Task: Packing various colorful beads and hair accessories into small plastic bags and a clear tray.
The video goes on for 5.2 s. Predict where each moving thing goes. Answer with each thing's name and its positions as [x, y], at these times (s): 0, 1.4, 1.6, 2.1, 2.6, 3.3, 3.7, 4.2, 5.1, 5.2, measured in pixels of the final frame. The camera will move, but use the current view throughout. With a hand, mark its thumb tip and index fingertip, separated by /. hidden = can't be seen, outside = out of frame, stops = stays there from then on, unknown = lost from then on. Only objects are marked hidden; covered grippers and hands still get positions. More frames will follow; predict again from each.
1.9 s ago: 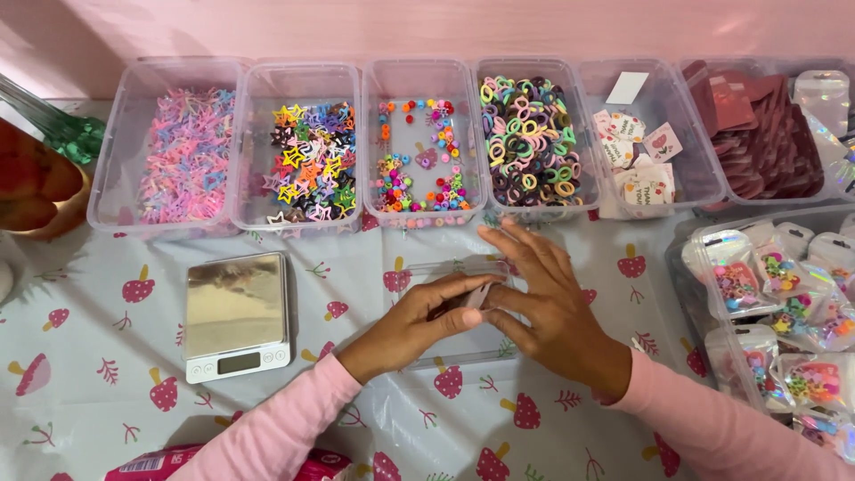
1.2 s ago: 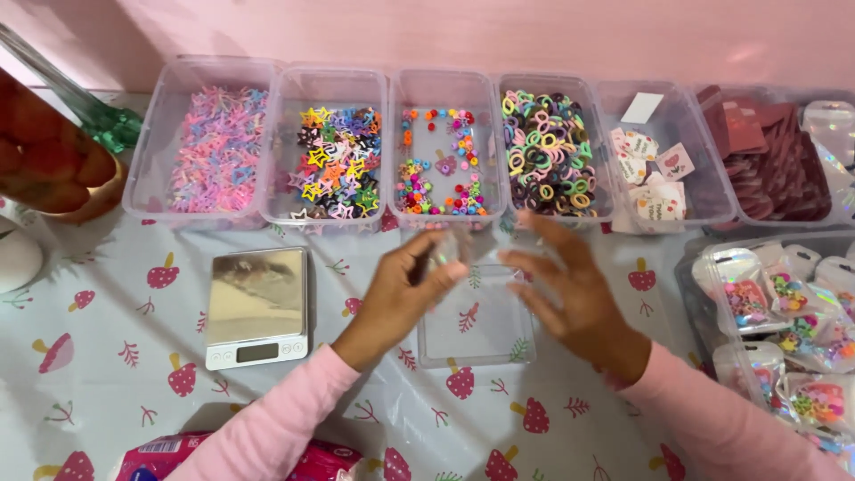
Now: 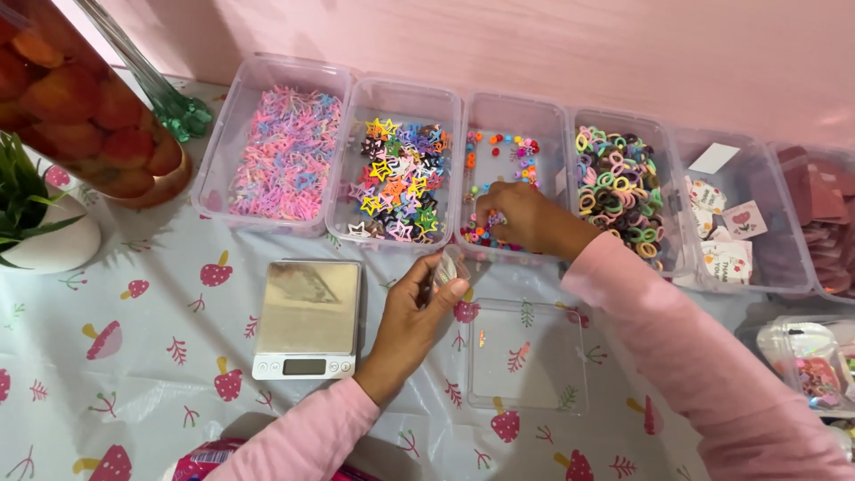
small holographic zip pouch: [445, 271] [502, 333] [506, 336] [525, 338] [539, 371] [491, 331] [535, 368] [491, 338] [541, 374] [533, 368]
green bead clip: hidden [558, 360] [556, 360] [553, 360] [540, 372] [483, 360] [511, 394] [494, 365] [523, 399] [519, 393]
red bead clip: hidden [551, 385] [551, 385] [551, 385] [551, 385] hidden hidden [475, 347] [506, 372] [509, 375]
pink bead clip: hidden [540, 383] [540, 383] [540, 383] [540, 383] [540, 383] [540, 383] [546, 380] [563, 376] [542, 368]
left hand: [462, 282]/[461, 259] [497, 323]/[523, 330] [499, 322]/[526, 325] [525, 350]/[539, 321] [538, 382]/[556, 347] [482, 309]/[515, 319] [531, 361]/[551, 353] [481, 304]/[522, 320] [532, 369]/[560, 351] [518, 358]/[544, 339]
right hand: [493, 231]/[484, 228] [553, 366]/[552, 357] [556, 362]/[551, 364] [562, 361]/[551, 353] [578, 374]/[559, 374] [545, 382]/[538, 371] [579, 377]/[571, 374] [541, 383]/[539, 374] [570, 379]/[560, 378] [576, 378]/[563, 374]

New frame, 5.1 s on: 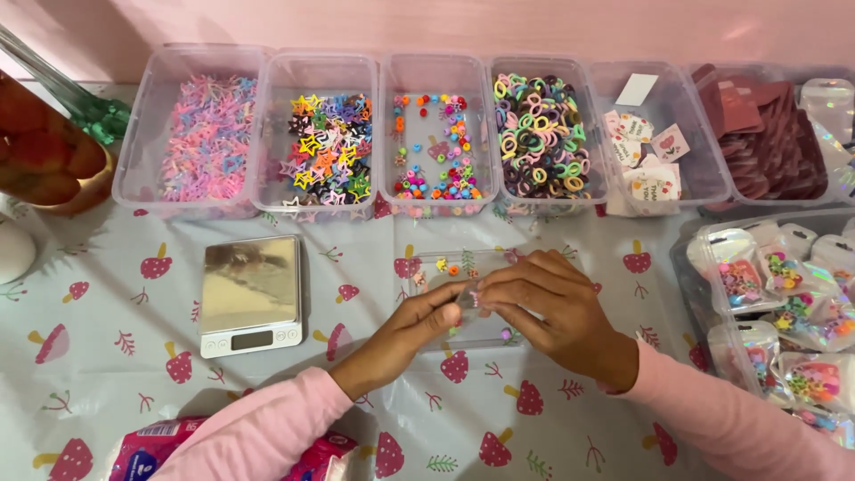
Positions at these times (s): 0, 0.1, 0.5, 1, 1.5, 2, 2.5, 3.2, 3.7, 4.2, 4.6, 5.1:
small holographic zip pouch: [468, 305] [461, 301] [408, 267] [414, 271] [454, 290] [423, 280] [432, 283] [409, 268] [413, 270] [457, 289] [416, 272] [404, 265]
green bead clip: [453, 330] [450, 326] [413, 291] [415, 295] hidden hidden hidden hidden hidden hidden hidden hidden
red bead clip: [448, 315] [451, 317] [412, 277] [415, 282] [441, 312] [425, 292] [432, 298] hidden hidden hidden hidden hidden
purple bead clip: [506, 334] [506, 334] hidden hidden hidden [415, 299] [422, 307] [406, 291] [411, 291] [411, 295] [412, 297] [403, 287]
lilac bead clip: [451, 313] [451, 313] [451, 313] [451, 313] [451, 313] [451, 313] [451, 313] [451, 313] [451, 313] [434, 296] [421, 283] [406, 268]
pink bead clip: [477, 298] [460, 295] [401, 286] [404, 289] hidden hidden hidden hidden hidden hidden hidden hidden
left hand: [454, 300]/[486, 282] [441, 292]/[471, 274] [385, 242]/[433, 244] [394, 243]/[438, 250] [437, 282]/[474, 283] [404, 246]/[451, 260] [411, 257]/[459, 267] [377, 238]/[437, 246] [383, 243]/[428, 234] [438, 289]/[468, 265] [381, 243]/[430, 237] [369, 238]/[408, 223]
right hand: [486, 301]/[475, 300] [489, 298]/[475, 295] [504, 322]/[498, 313] [513, 332]/[506, 325] [488, 311]/[476, 311] [483, 280]/[475, 273] [490, 278]/[478, 277] [468, 298]/[450, 289] [461, 314]/[452, 306] [477, 303]/[465, 302] [485, 271]/[479, 273] [474, 276]/[460, 264]

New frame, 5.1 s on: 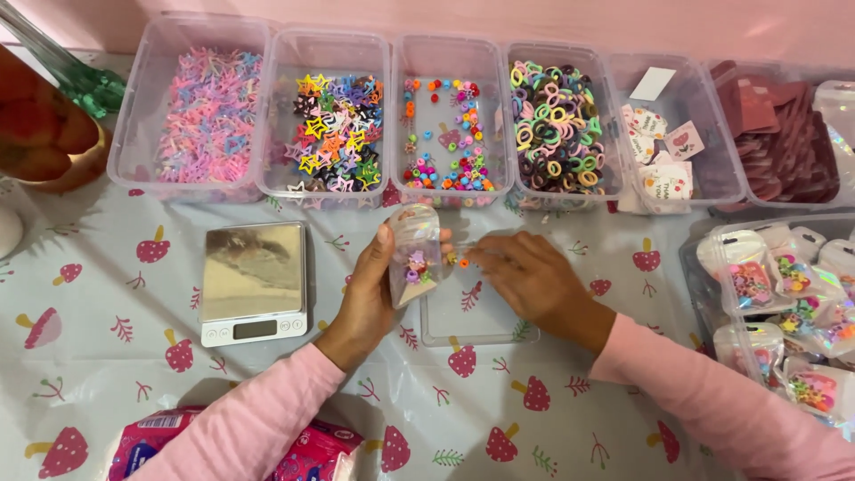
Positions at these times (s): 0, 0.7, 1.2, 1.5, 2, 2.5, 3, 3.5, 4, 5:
small holographic zip pouch: [415, 254] [416, 260] [414, 260] [415, 261] [428, 266] [425, 264] [408, 247] [407, 249] [409, 251] [453, 292]
orange bead clip: [464, 263] hidden hidden hidden hidden [431, 257] [417, 242] [418, 244] [419, 246] [401, 233]
yellow crown bead clip: [452, 257] [452, 257] [452, 257] [452, 257] [452, 257] [452, 257] [452, 257] hidden hidden [477, 267]
left hand: [382, 225]/[420, 211] [377, 223]/[440, 229] [378, 222]/[436, 226] [381, 223]/[433, 221] [404, 235]/[444, 227] [397, 228]/[446, 230] [379, 216]/[426, 209] [375, 212]/[433, 219] [377, 213]/[436, 221] [437, 269]/[471, 255]
right hand: [486, 268]/[472, 256] [487, 269]/[480, 265] [500, 273]/[492, 270] [502, 264]/[497, 262] [499, 281]/[498, 286] [495, 258]/[487, 252] [463, 271]/[452, 261] [464, 273]/[454, 266] [472, 277]/[469, 277] [487, 271]/[481, 268]

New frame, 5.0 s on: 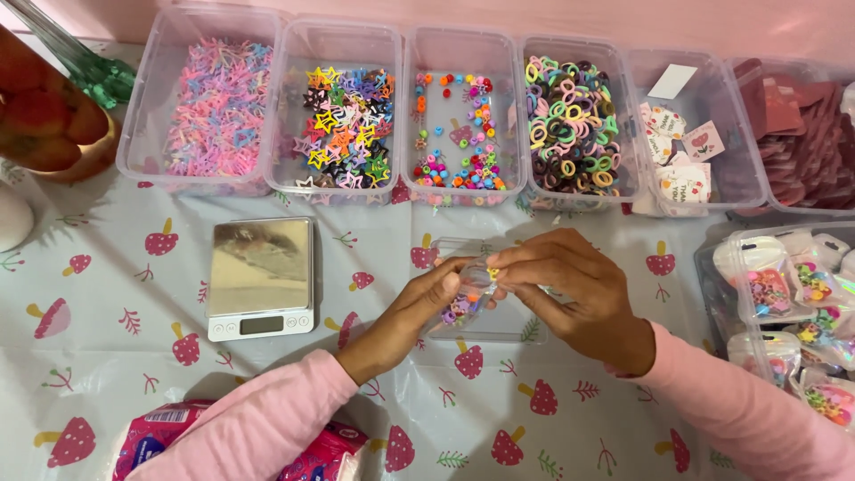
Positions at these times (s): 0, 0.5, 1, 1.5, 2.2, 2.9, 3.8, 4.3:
small holographic zip pouch: [466, 297] [397, 237] [414, 248] [445, 281] [407, 238] [446, 268] [593, 230] [617, 231]
orange bead clip: [414, 236] [405, 229] [423, 244] [456, 277] [412, 238] hidden hidden hidden
yellow crown bead clip: [493, 274] [391, 240] [409, 252] [441, 283] [398, 245] [440, 266] [582, 231] [607, 232]
left hand: [450, 273]/[485, 260] [360, 207]/[410, 192] [387, 221]/[429, 203] [431, 249]/[468, 238] [385, 214]/[418, 200] [425, 230]/[476, 242] [584, 192]/[618, 210] [609, 190]/[634, 201]
right hand: [503, 278]/[498, 275] [478, 278]/[459, 263] [456, 288]/[447, 285] [466, 254]/[451, 240] [468, 147]/[464, 144] [462, 219]/[451, 212] [677, 125]/[671, 117] [670, 205]/[654, 163]

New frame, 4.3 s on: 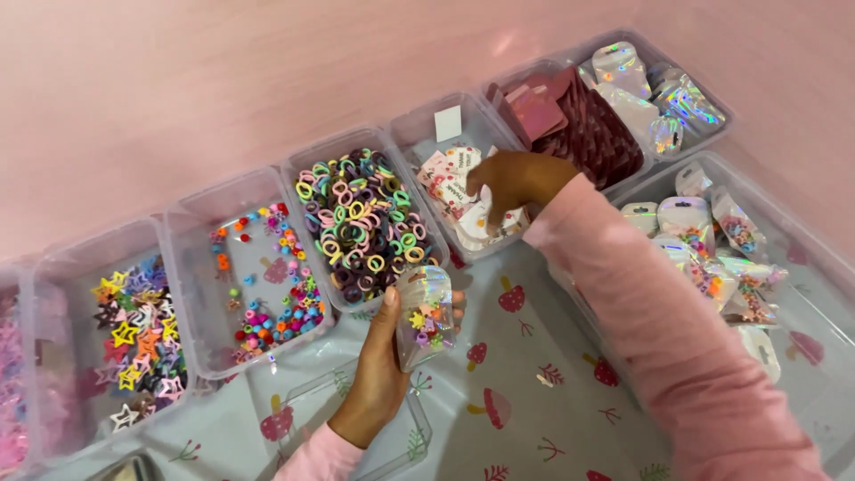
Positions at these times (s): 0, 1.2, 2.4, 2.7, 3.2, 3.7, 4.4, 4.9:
small holographic zip pouch: [426, 315] [430, 315] [308, 477] outside outside outside outside outside
small thank-you card with pink heart: hidden [476, 148] [307, 455] [321, 459] outside outside outside outside
yellow crown bead clip: [418, 319] [422, 319] outside outside outside outside outside hidden
left hand: [389, 289]/[437, 270] [396, 289]/[443, 277] [257, 465]/[350, 425] outside/[352, 448] outside/[351, 434] outside/[344, 406] [268, 466]/[356, 411] [326, 456]/[348, 434]
right hand: [498, 231]/[471, 196] [477, 148]/[458, 148] [324, 444]/[327, 425] [345, 441]/[329, 425] [343, 455]/[326, 463] [329, 474]/[311, 473] [332, 480]/[314, 473] [336, 478]/[329, 468]

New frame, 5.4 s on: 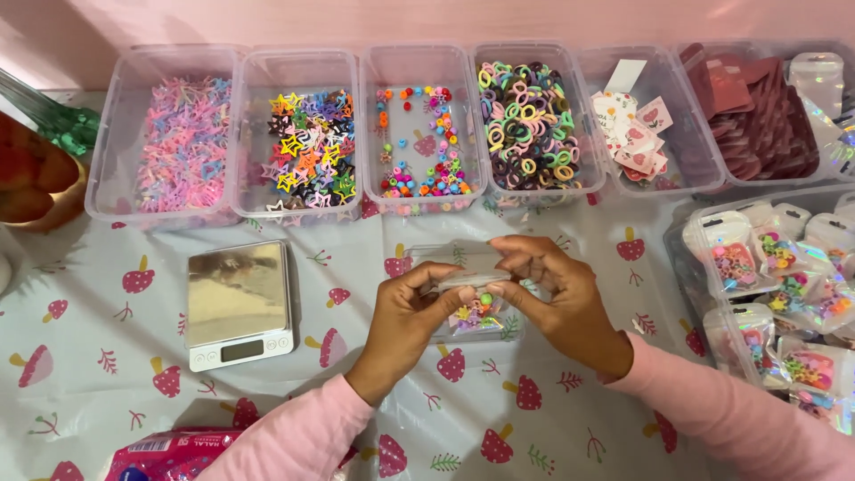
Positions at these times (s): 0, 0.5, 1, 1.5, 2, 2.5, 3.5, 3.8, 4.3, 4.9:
small holographic zip pouch: [476, 302] [469, 307] [468, 309] [479, 282] [592, 211] outside [790, 258] stops
small holographic zip pouch: hidden hidden hidden hidden hidden hidden hidden [784, 132] [794, 123] [464, 220]
small thank-you card with pink heart: [474, 310] [469, 315] [468, 317] [477, 287] [590, 215] outside [791, 267] [791, 267] [791, 267] hidden
left hand: [473, 292]/[470, 274] [469, 296]/[467, 285] [467, 298]/[468, 287] [430, 263]/[446, 246] [436, 271]/[439, 255] [414, 275]/[418, 263] [444, 277]/[448, 272] [651, 217]/[654, 214] [724, 214]/[738, 185] [454, 221]/[449, 172]
right hand: [498, 285]/[497, 237] [486, 293]/[476, 262] [484, 296]/[472, 270] [493, 267]/[485, 237] [626, 184]/[632, 146] outside [810, 139]/[821, 112] [780, 149]/[808, 118] [810, 128]/[818, 131] [467, 237]/[480, 241]

